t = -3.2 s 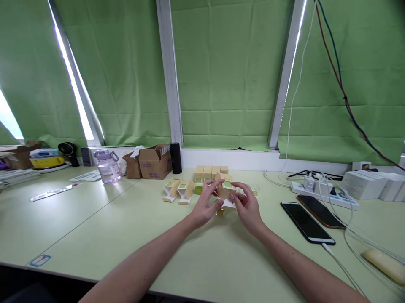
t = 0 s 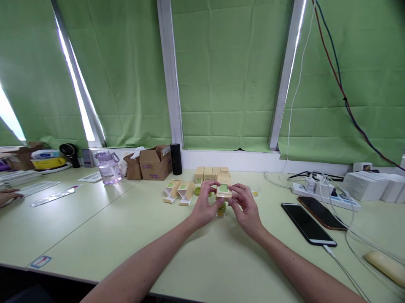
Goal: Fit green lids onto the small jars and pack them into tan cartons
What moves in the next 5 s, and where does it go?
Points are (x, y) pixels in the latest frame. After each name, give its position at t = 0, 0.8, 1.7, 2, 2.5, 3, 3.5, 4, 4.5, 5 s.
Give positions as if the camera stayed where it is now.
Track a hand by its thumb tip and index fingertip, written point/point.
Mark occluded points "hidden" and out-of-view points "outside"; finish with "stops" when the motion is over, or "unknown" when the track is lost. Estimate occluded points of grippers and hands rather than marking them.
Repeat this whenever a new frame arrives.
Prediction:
tan carton with green label: (224, 191) (224, 191) (223, 191) (223, 190) (226, 181) (215, 181) (210, 185) (214, 194) (218, 206) (218, 206)
small jar with green lid: (221, 210) (221, 210) (221, 210) (221, 210) (221, 210) (221, 210) (221, 210) (230, 205) stops
left hand: (223, 198)/(220, 186) (223, 197)/(219, 187) (222, 197)/(220, 189) (221, 197)/(218, 187) (221, 196)/(219, 180) (219, 192)/(215, 183) (211, 187)/(205, 180) (211, 199)/(211, 189) (213, 199)/(211, 188) (215, 192)/(218, 190)
right hand: (231, 198)/(228, 188) (231, 198)/(227, 190) (231, 197)/(227, 191) (230, 198)/(226, 189) (228, 202)/(223, 190) (226, 209)/(221, 192) (225, 210)/(220, 192) (233, 208)/(230, 197) stops

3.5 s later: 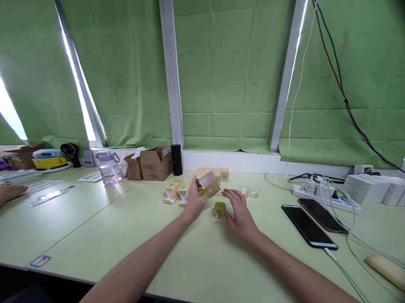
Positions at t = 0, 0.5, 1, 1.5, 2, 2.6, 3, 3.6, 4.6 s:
tan carton with green label: (211, 186) (214, 195) (218, 208) (219, 207) (219, 208) (221, 209) (225, 214) stops
small jar with green lid: (220, 210) (230, 206) (232, 204) (232, 204) (232, 204) (235, 198) (232, 187) (229, 196) (226, 205)
left hand: (211, 188)/(205, 180) (211, 200)/(211, 190) (213, 200)/(212, 189) (215, 193)/(218, 191) (210, 201)/(215, 187) (210, 204)/(215, 190) (214, 208)/(222, 192) stops
right hand: (225, 212)/(221, 193) (234, 209)/(230, 198) (236, 208)/(232, 199) (237, 208)/(233, 199) (236, 208)/(232, 200) (237, 200)/(235, 194) (236, 193)/(237, 182) (232, 200)/(231, 190) (230, 211)/(228, 203)

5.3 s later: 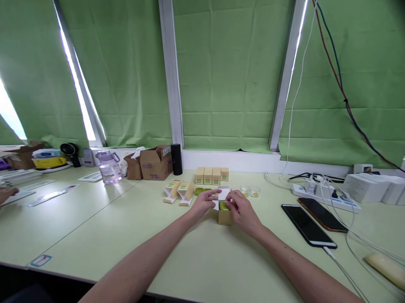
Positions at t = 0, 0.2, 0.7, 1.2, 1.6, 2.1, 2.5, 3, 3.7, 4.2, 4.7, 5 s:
left hand: (214, 207)/(223, 193) (214, 208)/(223, 192) (214, 208)/(223, 193) (214, 207)/(223, 192) (214, 204)/(222, 192) (213, 203)/(222, 192) (217, 201)/(222, 193) (224, 201)/(222, 193) (226, 204)/(221, 193) stops
right hand: (228, 201)/(228, 206) (228, 202)/(227, 205) (227, 203)/(226, 206) (229, 202)/(226, 204) (236, 201)/(231, 199) (240, 200)/(235, 195) (240, 203)/(236, 194) (239, 204)/(235, 194) (231, 200)/(233, 194) (229, 201)/(232, 194) stops

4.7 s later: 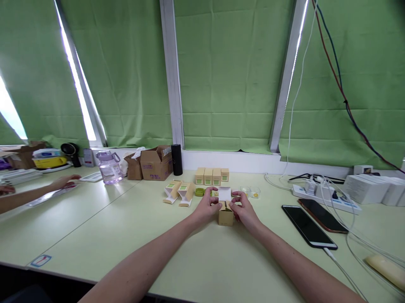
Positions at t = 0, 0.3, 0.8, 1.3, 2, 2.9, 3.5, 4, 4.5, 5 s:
left hand: (225, 204)/(219, 192) (225, 205)/(218, 194) (226, 205)/(220, 199) (225, 205)/(220, 201) (222, 197)/(221, 197) (225, 205)/(224, 198) (224, 207)/(224, 199) (224, 210)/(225, 200) (223, 207)/(224, 198) (217, 196)/(216, 195)
right hand: (229, 203)/(232, 195) (229, 204)/(232, 196) (229, 203)/(230, 196) (232, 203)/(230, 198) (230, 208)/(230, 207) (231, 209)/(233, 211) (232, 206)/(231, 200) (232, 208)/(230, 200) (231, 213)/(228, 198) (235, 206)/(232, 194)

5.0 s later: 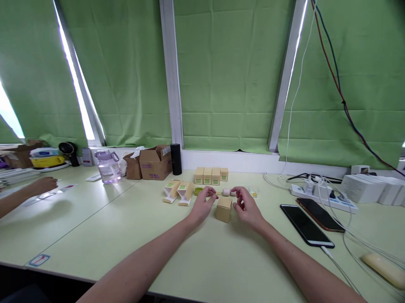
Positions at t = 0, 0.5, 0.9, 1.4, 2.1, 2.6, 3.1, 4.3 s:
tan carton with green label: (224, 210) (225, 208) (226, 207) (226, 206) (228, 191) (229, 177) (228, 180) (226, 179)
left hand: (216, 195)/(216, 195) (215, 199)/(217, 194) (215, 199)/(217, 195) (215, 200)/(217, 191) (226, 195)/(234, 183) (228, 179)/(233, 169) (231, 186)/(233, 176) (234, 188)/(232, 179)
right hand: (235, 205)/(231, 194) (235, 207)/(231, 194) (235, 203)/(232, 192) (238, 212)/(234, 211) (238, 211)/(233, 209) stops

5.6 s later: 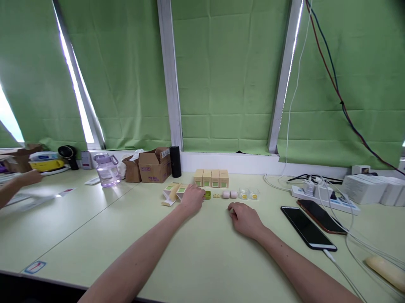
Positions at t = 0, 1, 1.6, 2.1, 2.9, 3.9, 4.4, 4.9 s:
green lid: (207, 194) (222, 205) (224, 202) (224, 203) (222, 200) (223, 201) (225, 201) (224, 206)
left hand: (204, 197)/(204, 199) (215, 210)/(216, 214) (218, 209)/(222, 197) (219, 208)/(224, 197) (219, 201)/(220, 204) (217, 201)/(217, 213) (218, 205)/(218, 213) (223, 213)/(222, 199)
right hand: (235, 215)/(230, 212) (224, 213)/(224, 201) (225, 210)/(224, 197) (225, 209)/(223, 196) (227, 209)/(226, 192) (225, 208)/(225, 196) (226, 206)/(225, 198) (225, 207)/(222, 203)

